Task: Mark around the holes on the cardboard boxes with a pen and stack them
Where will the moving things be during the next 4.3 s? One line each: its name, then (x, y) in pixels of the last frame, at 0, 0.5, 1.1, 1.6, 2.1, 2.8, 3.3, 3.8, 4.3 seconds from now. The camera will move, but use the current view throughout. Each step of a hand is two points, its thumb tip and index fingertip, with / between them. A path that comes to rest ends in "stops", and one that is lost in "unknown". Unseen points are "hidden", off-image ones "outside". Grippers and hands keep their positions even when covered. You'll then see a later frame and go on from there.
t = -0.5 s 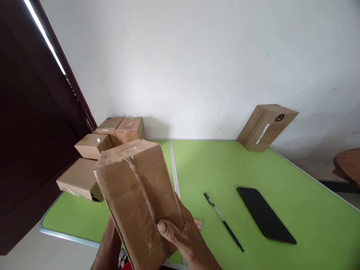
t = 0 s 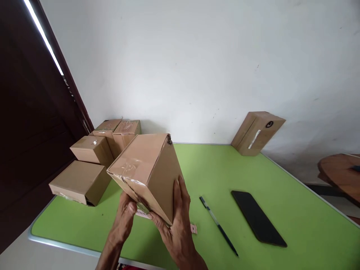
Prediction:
cardboard box with a torn corner hole: (147, 175) (146, 172) (156, 183) (150, 186) (153, 219) (161, 256) (159, 265) outside outside
left hand: (129, 199)/(140, 186) (164, 207)/(121, 177) (127, 174)/(138, 176) unknown
right hand: (153, 207)/(178, 181) (152, 218)/(170, 192) (199, 189)/(195, 166) (194, 206)/(171, 172) (175, 204)/(176, 175) (175, 228)/(170, 196) (173, 235)/(174, 200) (164, 235)/(169, 201) (159, 236)/(167, 201)

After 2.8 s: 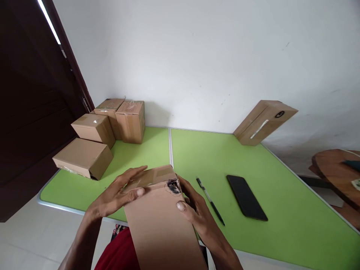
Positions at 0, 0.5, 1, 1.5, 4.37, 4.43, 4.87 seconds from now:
cardboard box with a torn corner hole: (161, 221) (160, 228) (156, 233) (153, 234) (184, 211) (185, 212) (182, 210)
black and grey pen: (210, 201) (210, 201) (210, 201) (210, 201) (207, 205) (210, 205) (247, 209)
left hand: (142, 191)/(143, 166) (166, 198)/(163, 169) (168, 203)/(168, 184) (161, 196)/(163, 174) (170, 195)/(153, 162) (170, 194)/(152, 162) (169, 190)/(151, 162)
right hand: (176, 200)/(171, 174) (174, 205)/(175, 178) (165, 205)/(171, 178) (161, 206)/(169, 178) (212, 206)/(206, 201) (215, 204)/(209, 200) (235, 194)/(236, 186)

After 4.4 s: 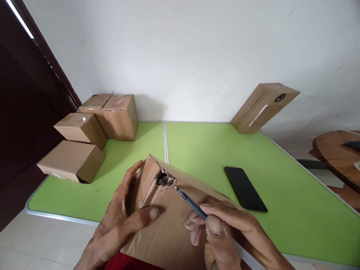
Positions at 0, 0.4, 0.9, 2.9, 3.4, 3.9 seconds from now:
cardboard box with a torn corner hole: (174, 219) (172, 216) (132, 190) hidden hidden (206, 189)
black and grey pen: (201, 213) (242, 219) (204, 187) hidden hidden hidden
smartphone: (245, 188) (245, 188) (245, 188) (148, 216) (159, 215) (170, 214)
left hand: (156, 201)/(140, 162) (155, 196)/(140, 162) (111, 170)/(102, 154) unknown
right hand: (206, 213)/(199, 208) (229, 199)/(230, 190) (197, 175)/(197, 175) (174, 197)/(140, 191) unknown

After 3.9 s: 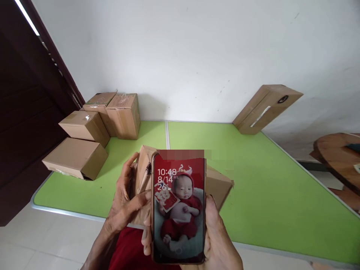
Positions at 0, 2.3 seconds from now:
cardboard box with a torn corner hole: (211, 186) (103, 181)
left hand: (149, 188)/(138, 154) (97, 174)/(78, 155)
right hand: (200, 190)/(155, 191) (166, 186)/(178, 148)

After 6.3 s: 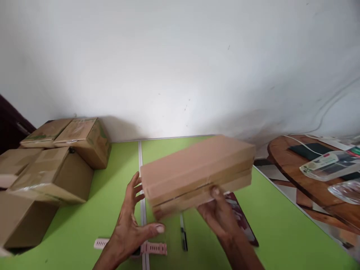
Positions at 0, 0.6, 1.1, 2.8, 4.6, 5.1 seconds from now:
long cardboard box with a black-ringed hole: (198, 174) outside hidden hidden outside (92, 253)
left hand: (158, 217)/(137, 177) outside/(78, 236) outside/(84, 212) outside/(97, 237) outside outside/(73, 202)
right hand: (212, 182)/(195, 174) outside/(196, 216) outside/(205, 216) outside/(238, 240) (149, 221)/(142, 190) (136, 174)/(132, 182)

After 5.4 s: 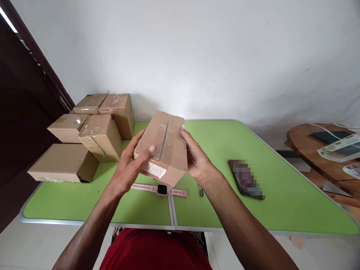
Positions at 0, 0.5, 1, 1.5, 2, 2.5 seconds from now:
long cardboard box with a black-ringed hole: (163, 148) (158, 147) (158, 166) (157, 166) (161, 217) (163, 220)
left hand: (153, 145)/(148, 131) (132, 153)/(138, 153) (153, 188)/(151, 168) (156, 165)/(123, 134) (158, 192)/(146, 160) (158, 185)/(153, 164)
right hand: (177, 127)/(169, 135) (173, 136)/(171, 140) (159, 163)/(169, 141) (152, 187)/(175, 156) (157, 180)/(162, 165) (165, 189)/(170, 173)

